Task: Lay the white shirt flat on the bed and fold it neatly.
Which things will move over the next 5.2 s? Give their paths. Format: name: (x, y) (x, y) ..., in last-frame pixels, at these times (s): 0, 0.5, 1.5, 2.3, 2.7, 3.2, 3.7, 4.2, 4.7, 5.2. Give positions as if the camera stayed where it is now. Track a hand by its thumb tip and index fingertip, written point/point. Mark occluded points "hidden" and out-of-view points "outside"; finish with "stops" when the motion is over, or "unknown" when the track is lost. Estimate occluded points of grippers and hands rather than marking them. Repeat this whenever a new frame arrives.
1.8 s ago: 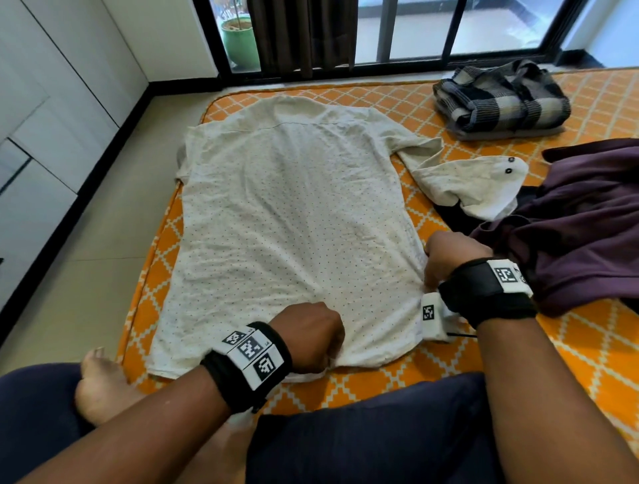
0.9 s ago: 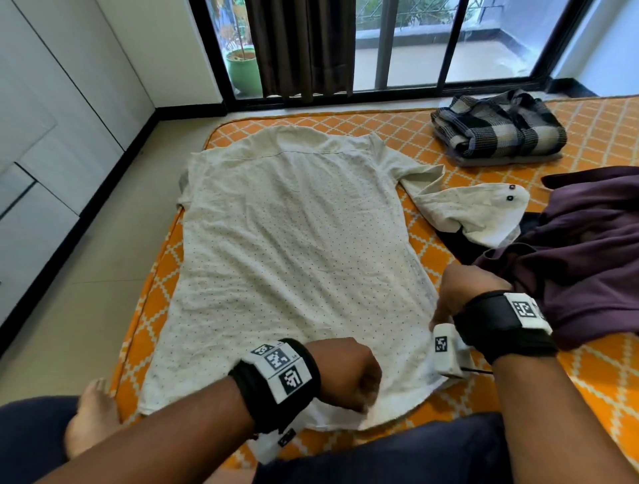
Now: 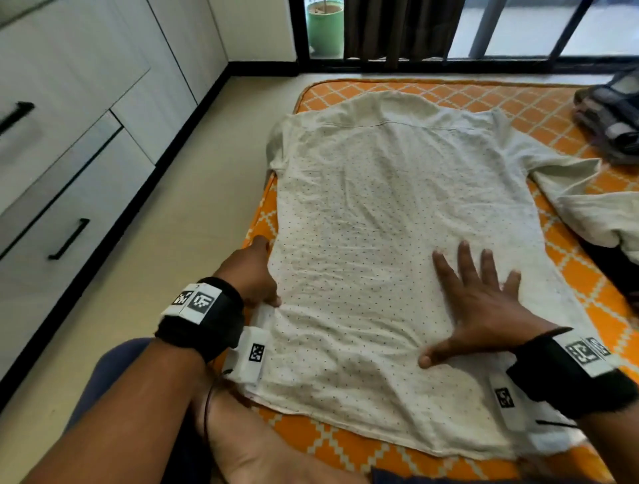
white dotted shirt: (404, 254) (403, 248) (383, 247) (388, 231) (382, 209) (375, 197) (379, 209) (381, 218) (384, 221) (395, 219)
left hand: (281, 303)/(264, 249) (285, 289)/(300, 260) (322, 254)/(302, 234) (312, 219)/(291, 202) (287, 147)/(277, 161) (243, 101)/(251, 122) (337, 209)/(336, 192) (315, 202)/(316, 180) (309, 190)/(293, 172) (315, 155)/(305, 137)
right hand: (420, 365)/(439, 248) (375, 365)/(380, 271) (419, 256)/(411, 245) (476, 163)/(476, 149) (326, 172)/(333, 144) (302, 190)/(309, 151) (506, 113)/(468, 149) (431, 167)/(419, 149) (410, 282)/(444, 269) (476, 249)/(522, 248)

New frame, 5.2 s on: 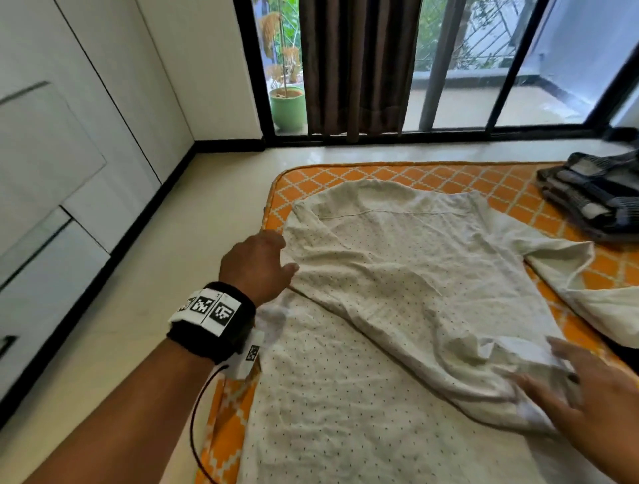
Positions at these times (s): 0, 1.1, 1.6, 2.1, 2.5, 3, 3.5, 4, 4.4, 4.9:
white dotted shirt: (399, 329) (416, 333) (414, 344) (417, 347) (422, 347) (429, 348) (431, 353) (448, 337) (415, 315) (504, 366)
left hand: (300, 264)/(285, 241) (288, 265)/(291, 225) (260, 271)/(268, 268) (374, 298)/(366, 271) (403, 357)/(402, 276) (429, 343)/(394, 274) (447, 377)/(407, 303) (491, 416)/(488, 356) outside (579, 365)/(527, 348)
right hand: (512, 380)/(552, 359) (551, 402)/(554, 392) (559, 433)/(557, 410) (491, 388)/(483, 341) (466, 421)/(487, 341) (460, 457)/(448, 367) outside/(459, 401) (587, 429)/(575, 394) outside (633, 405)/(613, 397)

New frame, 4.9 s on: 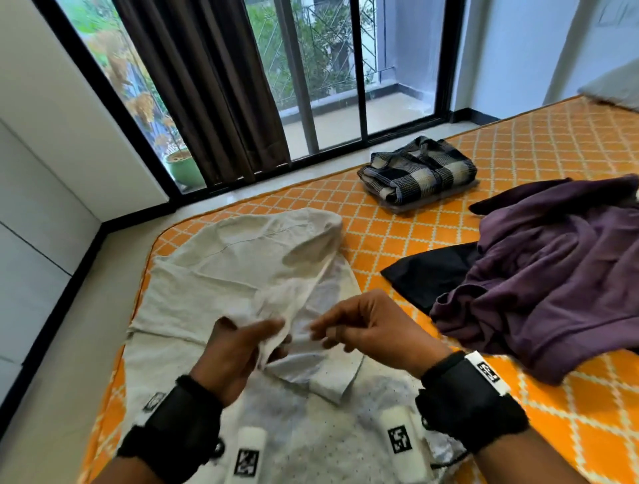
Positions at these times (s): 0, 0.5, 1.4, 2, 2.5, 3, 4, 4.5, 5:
white dotted shirt: (255, 334) (255, 345) (262, 335) (281, 336) (264, 339) (256, 343) (266, 339) (261, 339) (267, 344)
left hand: (288, 315)/(286, 315) (225, 408)/(217, 404) (167, 358)/(165, 357) unknown
right hand: (333, 328)/(318, 328) (324, 351)/(326, 339) (305, 280)/(309, 269) (318, 256)/(310, 250) (305, 259)/(301, 250) (231, 341)/(241, 282) (258, 287)/(275, 244) (261, 289)/(273, 245) (298, 278)/(318, 240)

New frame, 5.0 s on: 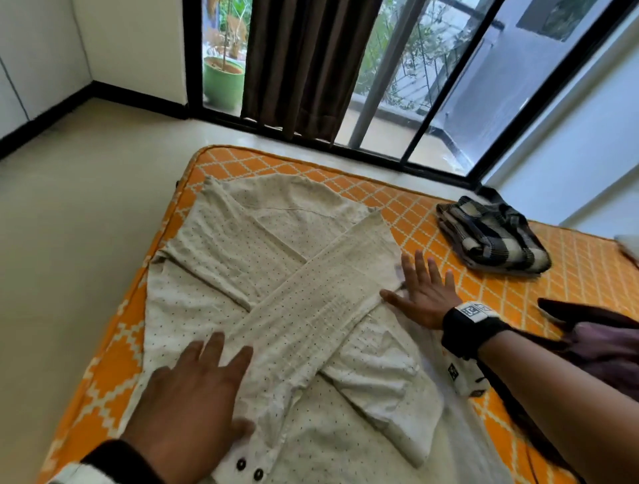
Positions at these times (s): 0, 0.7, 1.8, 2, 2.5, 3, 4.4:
white dotted shirt: (288, 334) (288, 334) (288, 308) (280, 290) (279, 291) (255, 309) (258, 374)
left hand: (261, 417)/(259, 328) (200, 395)/(161, 417) (446, 313)/(426, 287) (437, 289)/(422, 273) (405, 247)/(384, 240) (315, 258)/(313, 240) outside
right hand: (383, 293)/(403, 259) (438, 440)/(471, 427) (502, 465)/(527, 461) (511, 458)/(517, 447) (466, 470)/(471, 446) outside/(374, 478) outside

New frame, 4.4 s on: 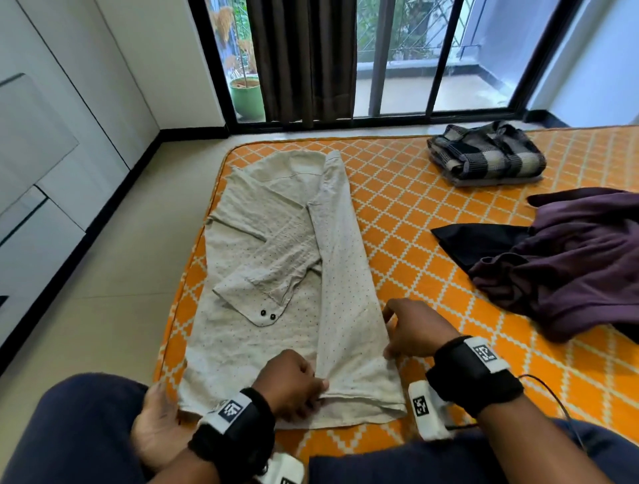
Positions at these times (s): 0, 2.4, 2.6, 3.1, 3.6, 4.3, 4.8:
white dotted shirt: (285, 284) (282, 270) (276, 264) (270, 270) stops
left hand: (328, 381)/(315, 390) (320, 367)/(334, 377) (315, 379)/(329, 362) (308, 356)/(306, 322) (339, 365)/(345, 346) (369, 409)/(359, 383) (358, 434)/(358, 404)
right hand: (384, 356)/(385, 326) (319, 241)/(328, 212) (327, 319)/(333, 267) (373, 389)/(379, 380) (400, 386)/(412, 379) (370, 382)/(380, 372) (383, 394)/(387, 388)

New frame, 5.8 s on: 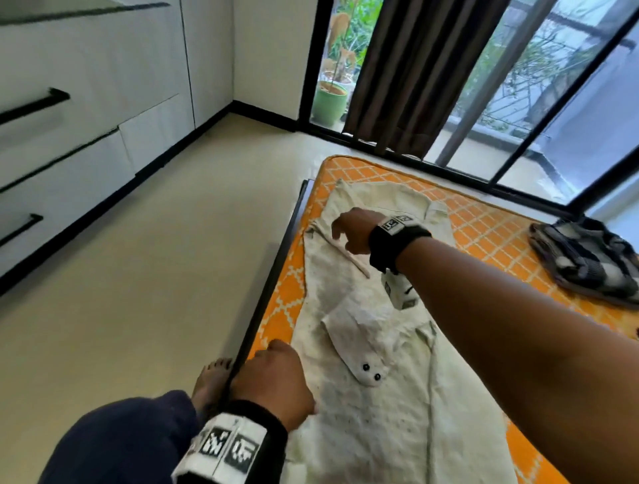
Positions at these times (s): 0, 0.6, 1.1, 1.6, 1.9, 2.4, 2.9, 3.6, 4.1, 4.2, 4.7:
white dotted shirt: (384, 324) (394, 315) hidden hidden hidden hidden (411, 308) (414, 336) (418, 340) stops
left hand: (318, 405)/(277, 357) (339, 390)/(329, 370) unknown
right hand: (349, 243)/(334, 233) (358, 211)/(346, 209) unknown

